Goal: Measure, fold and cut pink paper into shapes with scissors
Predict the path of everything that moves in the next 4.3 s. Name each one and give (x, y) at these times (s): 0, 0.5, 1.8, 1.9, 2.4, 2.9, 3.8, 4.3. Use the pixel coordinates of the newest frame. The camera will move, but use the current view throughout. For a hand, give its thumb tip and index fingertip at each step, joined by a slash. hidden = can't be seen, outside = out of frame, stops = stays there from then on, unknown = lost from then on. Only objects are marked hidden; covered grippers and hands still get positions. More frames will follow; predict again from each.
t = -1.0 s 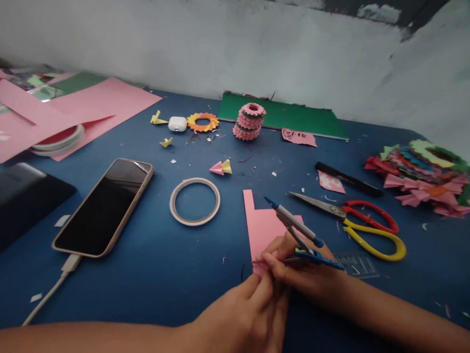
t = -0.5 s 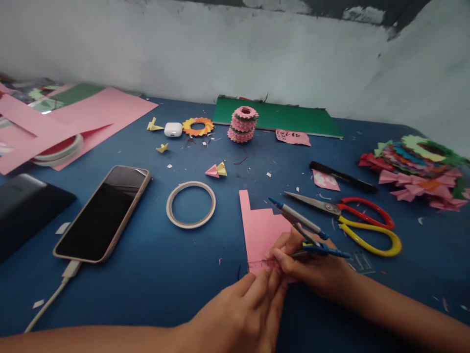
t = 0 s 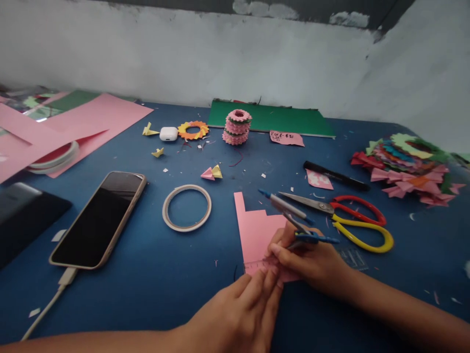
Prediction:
stepped pink paper piece: (261, 237) (280, 255) (259, 245) (259, 244) (262, 245) (257, 246) (250, 246) (252, 246)
blue and silver drawing compass: (298, 224) (225, 219) stops
clear plastic ruler: (348, 258) (343, 307) (380, 275) (357, 269) (333, 268) (330, 268) (327, 272) (331, 272)
left hand: (266, 317)/(284, 286) (284, 321)/(282, 308) (262, 275)/(249, 259) (266, 277)/(256, 264) (256, 286)/(270, 272) (245, 284)/(253, 275) (286, 318)/(287, 290) (286, 318)/(287, 288)
right hand: (274, 244)/(280, 256) (284, 224)/(293, 231) (364, 302)/(318, 278) (354, 295)/(309, 274) (340, 286)/(304, 278) (340, 291)/(302, 280) (343, 291)/(303, 283) (339, 292)/(302, 283)

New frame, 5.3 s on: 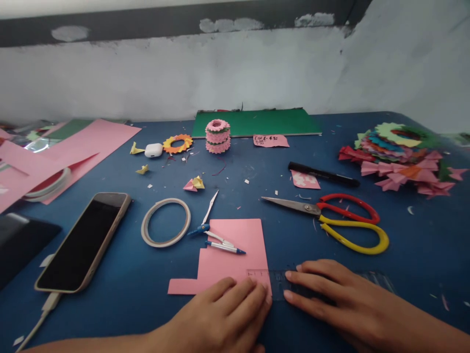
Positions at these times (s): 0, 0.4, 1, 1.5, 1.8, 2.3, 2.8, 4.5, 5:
blue and silver drawing compass: (209, 231) (209, 231) (209, 231) (207, 228) (212, 233) (272, 224) (289, 250) (299, 238) (299, 238)
clear plastic ruler: (316, 284) (316, 284) (315, 285) (322, 291) (320, 293) (315, 294) (352, 293) outside outside
left hand: (269, 344)/(272, 301) (269, 347)/(272, 301) (269, 345)/(272, 301) (268, 352)/(273, 302) outside/(272, 303) outside/(273, 299) outside/(275, 303) (240, 325)/(252, 303) (237, 297)/(244, 287)
right hand: (323, 307)/(284, 296) (319, 309)/(284, 296) (319, 303)/(285, 296) (217, 240)/(223, 235) (221, 207)/(221, 214) (253, 250)/(257, 260) (266, 272)/(265, 284) (306, 291)/(309, 294) unknown

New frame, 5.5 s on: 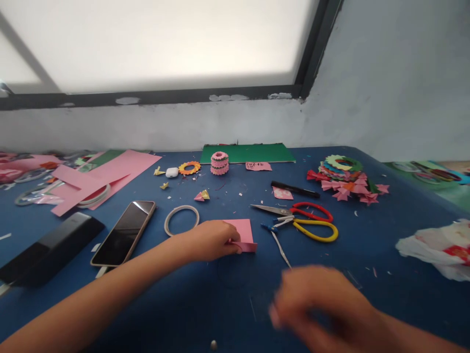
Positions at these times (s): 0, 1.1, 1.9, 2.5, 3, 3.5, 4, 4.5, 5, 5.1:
stepped pink paper piece: (239, 236) (239, 237) (244, 244) (250, 258) (241, 269) (240, 266) (246, 266) (244, 271) stops
left hand: (239, 250)/(234, 253) (234, 243)/(234, 240) (226, 263)/(236, 262) (237, 275)/(243, 269) (238, 245)/(246, 241) (229, 248)/(233, 247) (225, 240)/(233, 233) (227, 245)/(235, 244) (223, 250)/(235, 248) (223, 252)/(235, 250)
right hand: (283, 317)/(266, 316) (251, 245)/(240, 239) (268, 254)/(258, 256) (270, 276)/(265, 283) (272, 268)/(246, 255) (246, 250)/(235, 246) (244, 237)/(240, 232) (244, 240)/(235, 242) (255, 249)/(239, 247) (256, 250)/(239, 248)

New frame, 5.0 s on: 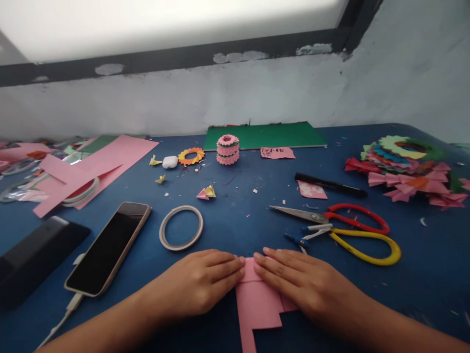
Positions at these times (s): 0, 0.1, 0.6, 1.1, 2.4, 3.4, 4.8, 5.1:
stepped pink paper piece: (259, 295) (260, 297) (260, 297) (262, 297) (272, 277) (259, 278) stops
left hand: (235, 284)/(251, 274) (235, 286)/(251, 276) (246, 291)/(251, 278) (245, 310)/(249, 287) (277, 336)/(271, 311) outside (148, 187)/(150, 187) (251, 297)/(245, 273)
right hand: (282, 281)/(256, 270) (283, 282)/(256, 271) (282, 286)/(255, 275) (275, 291)/(249, 272) outside (333, 237)/(322, 225) (337, 220)/(331, 212) (343, 237)/(340, 225)

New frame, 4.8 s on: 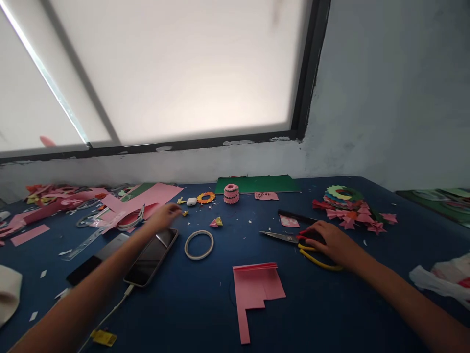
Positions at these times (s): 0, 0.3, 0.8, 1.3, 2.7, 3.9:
stepped pink paper piece: (257, 285) (256, 283) (246, 236) (267, 261) (267, 258) (260, 333)
scissors with red and yellow handles: (298, 241) (298, 241) (308, 228) (307, 250) (313, 280) (288, 278)
left hand: (192, 211)/(191, 212) (247, 283)/(244, 271) (234, 235)/(233, 230) (254, 272)/(254, 258) (231, 279)/(239, 281) (260, 291)/(266, 300)
right hand: (303, 237)/(305, 235) (309, 249)/(310, 243) (300, 239)/(302, 237) (276, 267)/(279, 265) (281, 282)/(275, 273) (266, 310)/(280, 302)

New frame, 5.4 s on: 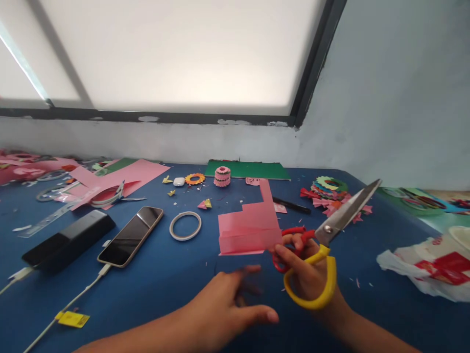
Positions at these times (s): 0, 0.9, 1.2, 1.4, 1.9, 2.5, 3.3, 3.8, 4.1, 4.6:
stepped pink paper piece: (250, 228) (250, 231) (246, 232) (245, 231) (204, 207) (214, 208) (224, 213) stops
scissors with red and yellow handles: (323, 236) (319, 246) (315, 245) (310, 241) (286, 256) (259, 273) stops
left hand: (278, 319)/(269, 283) (256, 246)/(251, 246) (252, 243)/(249, 244) (254, 246)/(250, 242) (217, 218)/(208, 206) (229, 222)/(223, 218) (239, 229)/(233, 226) (240, 230)/(234, 227) stops
right hand: (277, 246)/(294, 251) (271, 261)/(291, 264) (270, 261)/(289, 266) (270, 256)/(284, 262) unknown

